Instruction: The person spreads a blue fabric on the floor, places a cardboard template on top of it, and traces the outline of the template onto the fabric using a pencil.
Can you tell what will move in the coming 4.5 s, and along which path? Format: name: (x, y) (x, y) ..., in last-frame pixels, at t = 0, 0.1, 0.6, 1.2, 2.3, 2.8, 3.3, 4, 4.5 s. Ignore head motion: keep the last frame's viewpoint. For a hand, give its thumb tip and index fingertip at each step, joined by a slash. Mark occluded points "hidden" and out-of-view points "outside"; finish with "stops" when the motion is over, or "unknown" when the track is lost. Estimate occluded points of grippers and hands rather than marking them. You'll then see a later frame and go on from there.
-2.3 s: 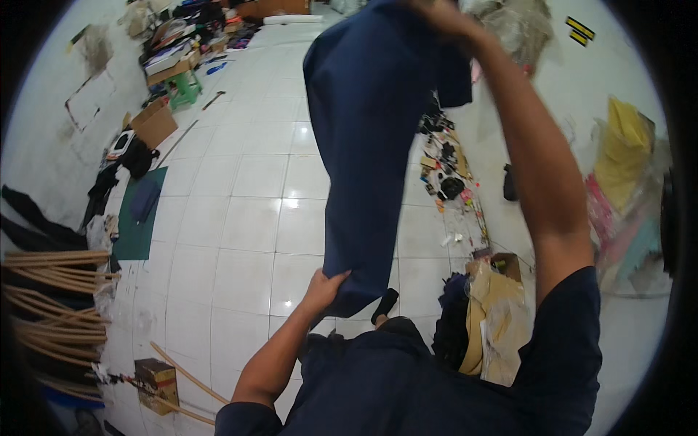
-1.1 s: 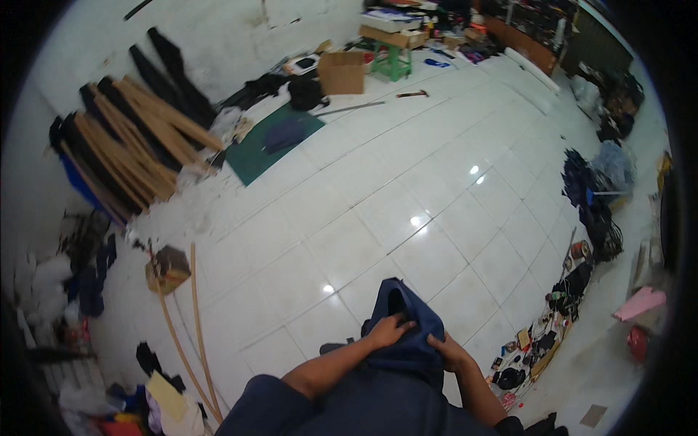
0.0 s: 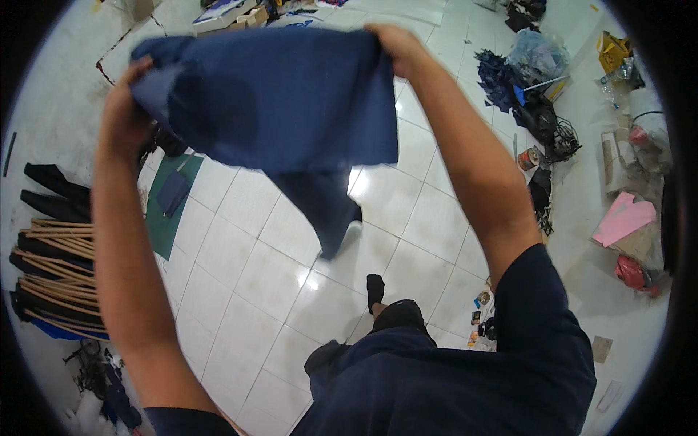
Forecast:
blue fabric sheet: (278, 104) (248, 65) (301, 287) (339, 280) (360, 333) hidden hidden hidden hidden
left hand: (149, 58)/(164, 59) (75, 29)/(96, 17) (207, 348)/(191, 316) (294, 333)/(294, 322) (338, 325)/(334, 311) (378, 354)/(379, 340) (370, 354)/(371, 345) outside outside
right hand: (358, 25)/(352, 34) outside (384, 293)/(394, 268) (379, 302)/(383, 295) (374, 433)/(380, 435) outside outside outside outside

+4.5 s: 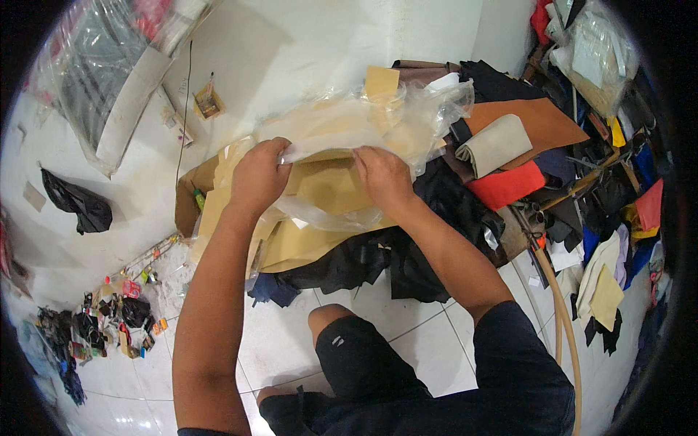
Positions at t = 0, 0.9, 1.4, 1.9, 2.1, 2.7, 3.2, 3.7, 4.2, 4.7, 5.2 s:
translucent plastic bag of cardboard patterns: (325, 169) (330, 183) (330, 186) (322, 187) (329, 192) (317, 183) (322, 186) (319, 174) (308, 191) (315, 195) (304, 184)
left hand: (288, 162)/(284, 145) (284, 183)/(277, 170) (271, 182)/(266, 163) (264, 185)/(257, 161) (281, 187)/(267, 161) (255, 178)/(248, 167) (261, 171)/(257, 154) (262, 168)/(258, 150) (245, 178)/(240, 163) (269, 190)/(262, 177) (249, 173)/(239, 159)
right hand: (359, 164)/(357, 154) (356, 223)/(353, 213) (326, 197)/(324, 183) (337, 188)/(337, 176) (327, 162)/(326, 153) (309, 209)/(307, 196) (326, 224)/(322, 213) (309, 145)/(308, 141) (302, 185)/(297, 173) (334, 213)/(335, 207) (305, 146)/(305, 144)

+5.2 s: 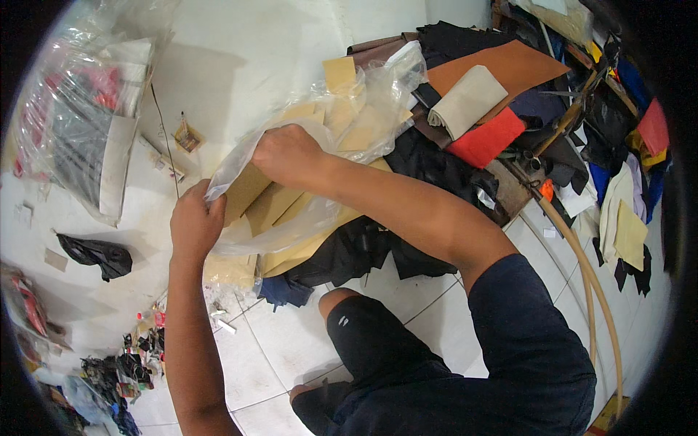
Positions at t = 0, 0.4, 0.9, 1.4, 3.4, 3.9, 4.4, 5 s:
tan cardboard template: hidden hidden (291, 204) (223, 203) outside outside outside outside
translucent plastic bag of cardboard patterns: (278, 191) (275, 190) (279, 171) (264, 205) (259, 262) hidden hidden hidden
left hand: (221, 196)/(212, 186) (223, 194)/(214, 184) (301, 202)/(279, 183) (262, 251)/(246, 236) outside outside outside outside
right hand: (263, 160)/(264, 157) (262, 161)/(261, 157) (353, 192)/(342, 186) (363, 92)/(355, 69) unknown

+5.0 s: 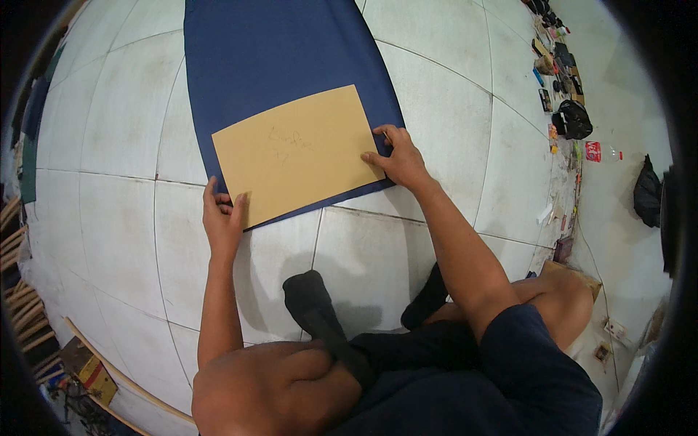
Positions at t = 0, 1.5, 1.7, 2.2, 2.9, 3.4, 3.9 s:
blue fabric sheet: (281, 60) (278, 32) (279, 31) (256, 20) (243, 24) (247, 14) (242, 15)
tan cardboard template: (297, 156) (278, 131) (280, 133) (190, 131) stops
thin pencil: (384, 137) (412, 158) (410, 158) (382, 147) (325, 129) (332, 147) (350, 157)
left hand: (245, 198)/(222, 179) (290, 190)/(271, 156) (288, 191)/(269, 155) (311, 178)/(305, 172) (278, 169)/(283, 173) (288, 175)/(288, 180) (305, 192)/(303, 179)
right hand: (365, 159)/(377, 134) (389, 154)/(397, 168) (390, 151)/(393, 169) (325, 155)/(321, 161) (291, 125)/(308, 129) (298, 145)/(302, 153) (320, 151)/(322, 164)

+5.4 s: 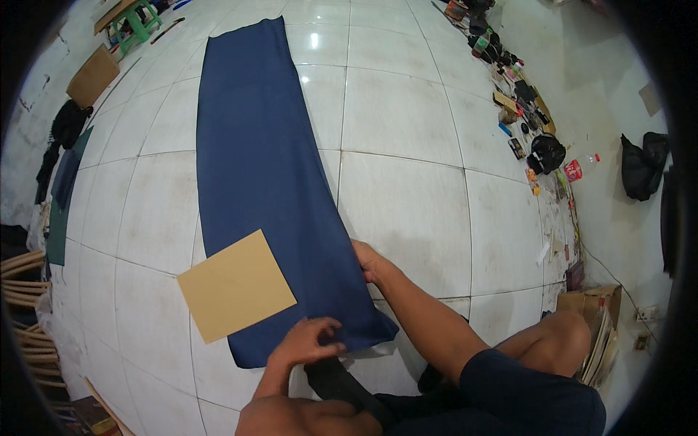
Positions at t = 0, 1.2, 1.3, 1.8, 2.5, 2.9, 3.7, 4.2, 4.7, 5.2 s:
blue fabric sheet: (273, 191) (284, 194) (287, 193) (287, 203) (270, 211) (275, 213) (283, 261) (308, 245) (322, 233) (312, 238)
tan cardboard template: (236, 287) (236, 287) (236, 287) (236, 287) (236, 287) (251, 336) (352, 214) (373, 213) (384, 198) (384, 198)
thin pencil: hidden hidden hidden hidden hidden (306, 332) hidden hidden (345, 227) (336, 256)
left hand: (334, 338)/(333, 320) (313, 237)/(293, 207) (312, 239)/(291, 212) (245, 226)/(222, 200) (241, 258)/(225, 252) (204, 256)/(176, 241) (312, 329)/(280, 312) (243, 181)/(245, 192) (293, 179)/(298, 190) (252, 173)/(251, 188)
right hand: (332, 235)/(322, 245) (354, 194)/(350, 205) (379, 188)/(376, 197) (315, 301)/(317, 271) (341, 181)/(348, 169) (303, 336)/(309, 327) (411, 206)/(413, 211) (406, 202)/(422, 183) (349, 230)/(353, 217) (328, 255)/(332, 231)

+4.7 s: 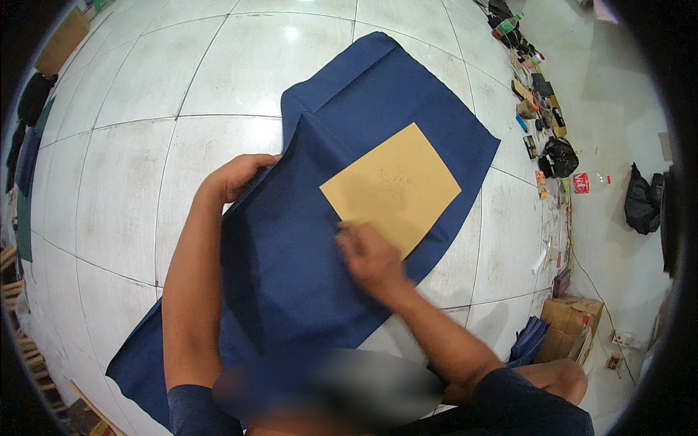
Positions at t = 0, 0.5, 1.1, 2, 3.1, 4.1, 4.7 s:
blue fabric sheet: (311, 229) (297, 232) (286, 239) (263, 241) (269, 214) (255, 205) (265, 199)
thin pencil: (344, 228) (329, 261) (329, 258) hidden hidden hidden (389, 56)
left hand: (276, 159)/(282, 171) (223, 148)/(221, 166) (164, 226)/(178, 239) (148, 329)/(149, 334) (187, 329)/(192, 328) (167, 343)/(142, 337) (251, 398)/(221, 393)
right hand: (348, 234)/(354, 214) (318, 259)/(324, 228) (320, 255)/(326, 224) (287, 254)/(294, 204) (277, 273)/(274, 222) (274, 270)/(267, 233) (382, 60)/(391, 60)

